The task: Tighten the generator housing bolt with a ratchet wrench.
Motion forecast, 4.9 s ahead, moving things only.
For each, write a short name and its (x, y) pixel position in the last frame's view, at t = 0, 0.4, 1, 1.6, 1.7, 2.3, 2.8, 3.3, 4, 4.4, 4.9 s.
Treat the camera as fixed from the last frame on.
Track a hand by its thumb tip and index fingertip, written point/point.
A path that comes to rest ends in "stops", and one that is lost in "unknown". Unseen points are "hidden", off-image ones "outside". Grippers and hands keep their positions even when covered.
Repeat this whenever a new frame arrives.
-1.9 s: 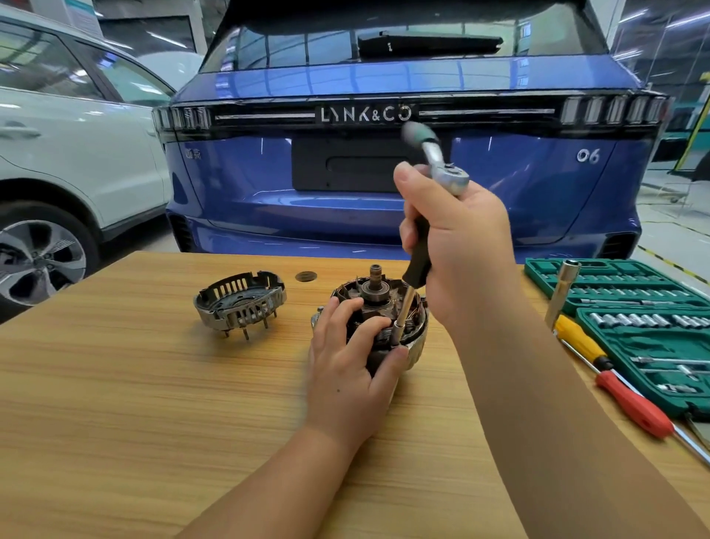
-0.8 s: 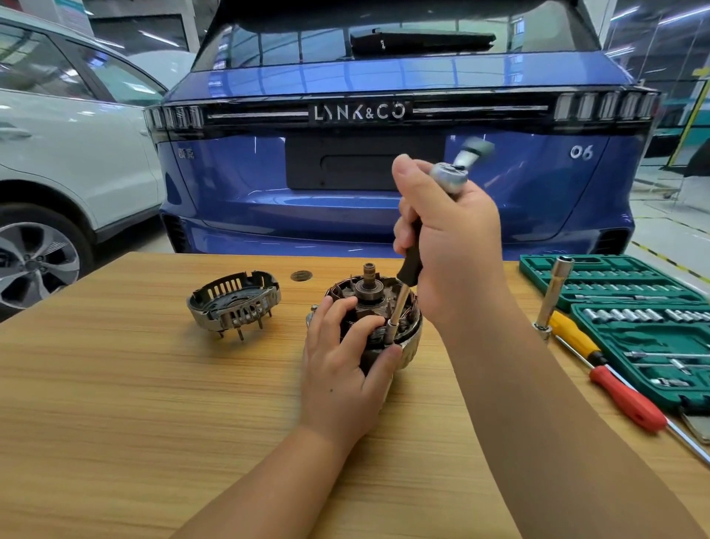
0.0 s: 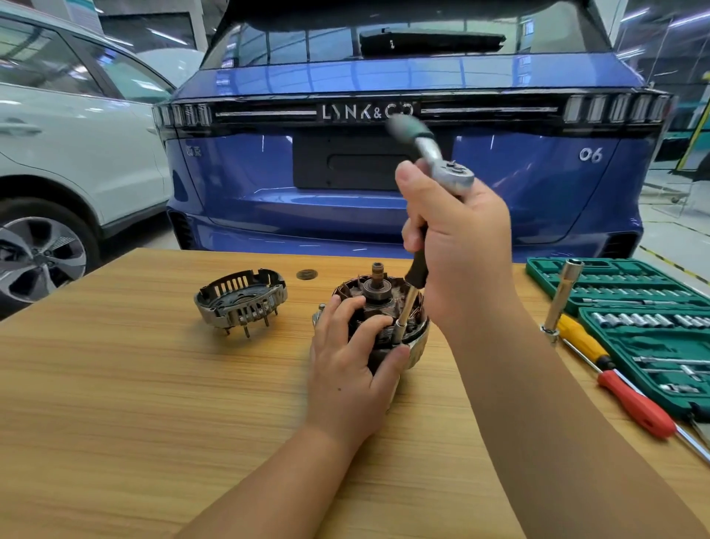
ratchet wrench with green-grey handle and socket extension: (450, 177) (449, 182) (437, 178) (415, 185) (420, 185) (433, 184) (443, 177) (412, 186) (448, 177) (441, 182) (462, 180)
right hand: (405, 173)/(409, 179) (403, 178)/(420, 148) (397, 167)/(395, 166) (410, 217)/(382, 147) (418, 202)/(384, 148) (387, 189)/(402, 146) (398, 167)/(401, 181) (373, 198)/(386, 154) (398, 193)/(395, 162) (391, 185)/(410, 149) (418, 164)/(416, 174)

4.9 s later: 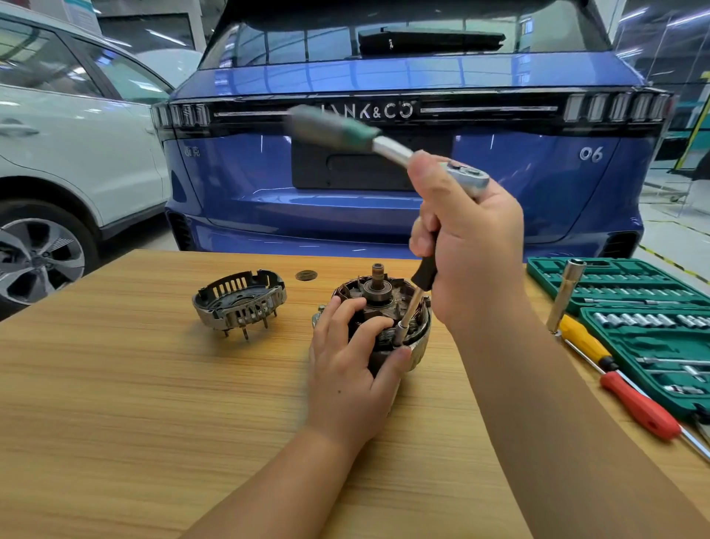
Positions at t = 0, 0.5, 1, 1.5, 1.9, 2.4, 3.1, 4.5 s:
ratchet wrench with green-grey handle and socket extension: (464, 179) (425, 185) (439, 185) (462, 178) (478, 173) (474, 175) (466, 182) (407, 223)
left hand: (402, 347)/(390, 324) (403, 346)/(390, 322) (403, 346)/(391, 323) (405, 351)/(390, 314) (367, 347)/(341, 288) (361, 356)/(348, 308) (387, 350)/(377, 327) (389, 346)/(381, 323)
right hand: (420, 163)/(418, 173) (384, 183)/(398, 146) (400, 179)/(412, 148) (417, 169)/(430, 138) (431, 157)/(442, 129) (425, 164)/(437, 137) (421, 158)/(421, 152) (400, 205)/(397, 226)

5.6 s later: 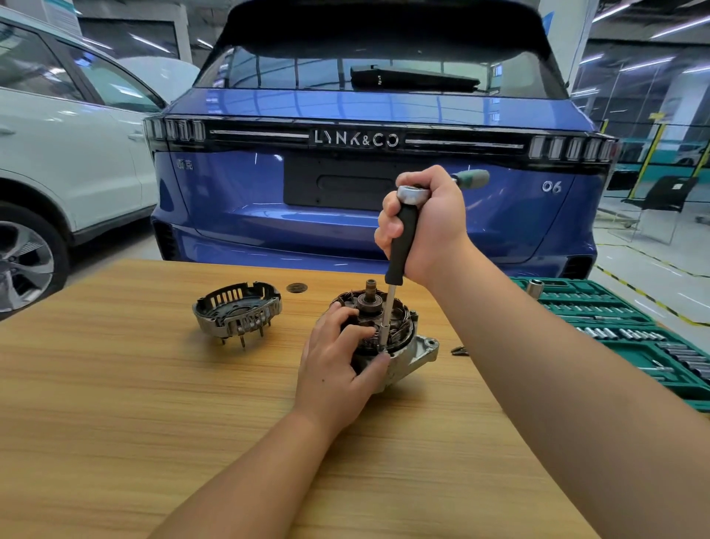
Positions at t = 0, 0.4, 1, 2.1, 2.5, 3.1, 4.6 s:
ratchet wrench with green-grey handle and socket extension: (413, 196) (391, 195) (387, 207) (400, 211) (378, 215) (397, 203) (390, 206)
right hand: (399, 185)/(401, 193) (399, 168)/(374, 162) (365, 193)/(344, 202) (384, 185)/(367, 183) (347, 215)/(335, 180) (377, 189)/(369, 207) (358, 193)/(346, 193)

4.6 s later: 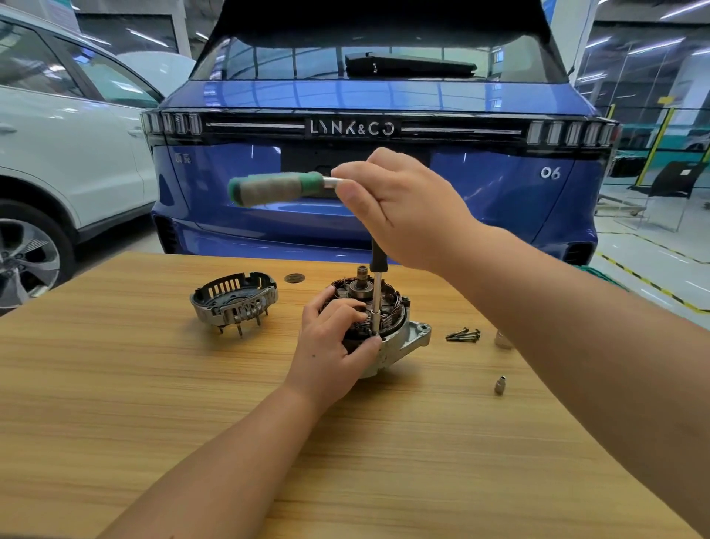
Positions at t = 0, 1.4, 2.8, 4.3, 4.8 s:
right hand: (341, 176)/(332, 178) (355, 184)/(339, 164) (358, 191)/(347, 166) (354, 196)/(345, 169) (345, 180)/(368, 207)

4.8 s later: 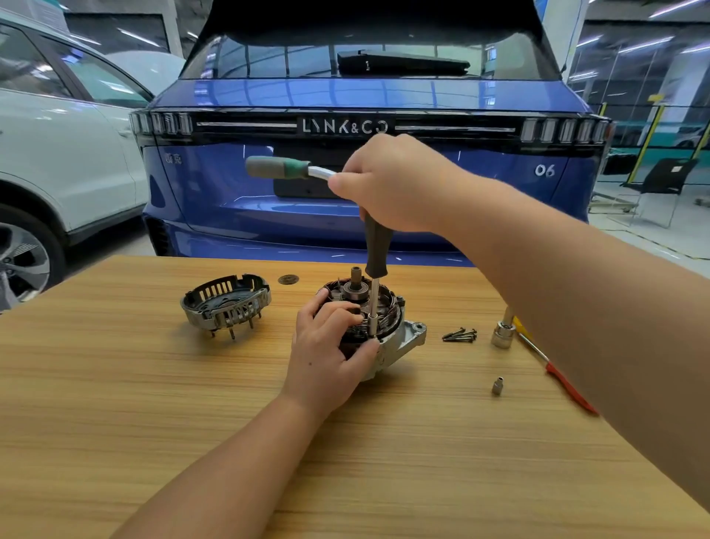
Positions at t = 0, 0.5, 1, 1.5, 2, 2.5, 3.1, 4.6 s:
ratchet wrench with green-grey handle and socket extension: (375, 191) (395, 185) (372, 194) (375, 191) (384, 187) (382, 191) (375, 188) (370, 190)
right hand: (336, 179)/(360, 207) (398, 155)/(382, 163) (365, 189)/(351, 167) (339, 179)/(345, 205) (365, 171)/(358, 181) (370, 189)/(355, 177) (349, 173)/(372, 200) (334, 180)/(357, 213)

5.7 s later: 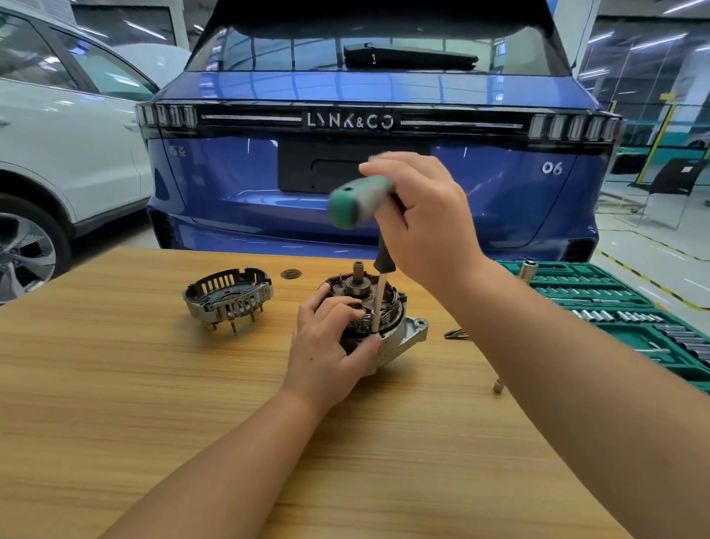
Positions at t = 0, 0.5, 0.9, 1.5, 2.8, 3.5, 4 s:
ratchet wrench with green-grey handle and socket extension: (388, 191) (384, 184) (409, 185) (376, 187) (370, 189) (387, 182) (370, 186)
right hand: (382, 186)/(369, 167) (359, 170)/(377, 201) (395, 165)/(384, 170) (358, 184)/(349, 152) (353, 186)/(350, 191) (390, 163)/(372, 169) (320, 171)/(356, 196)

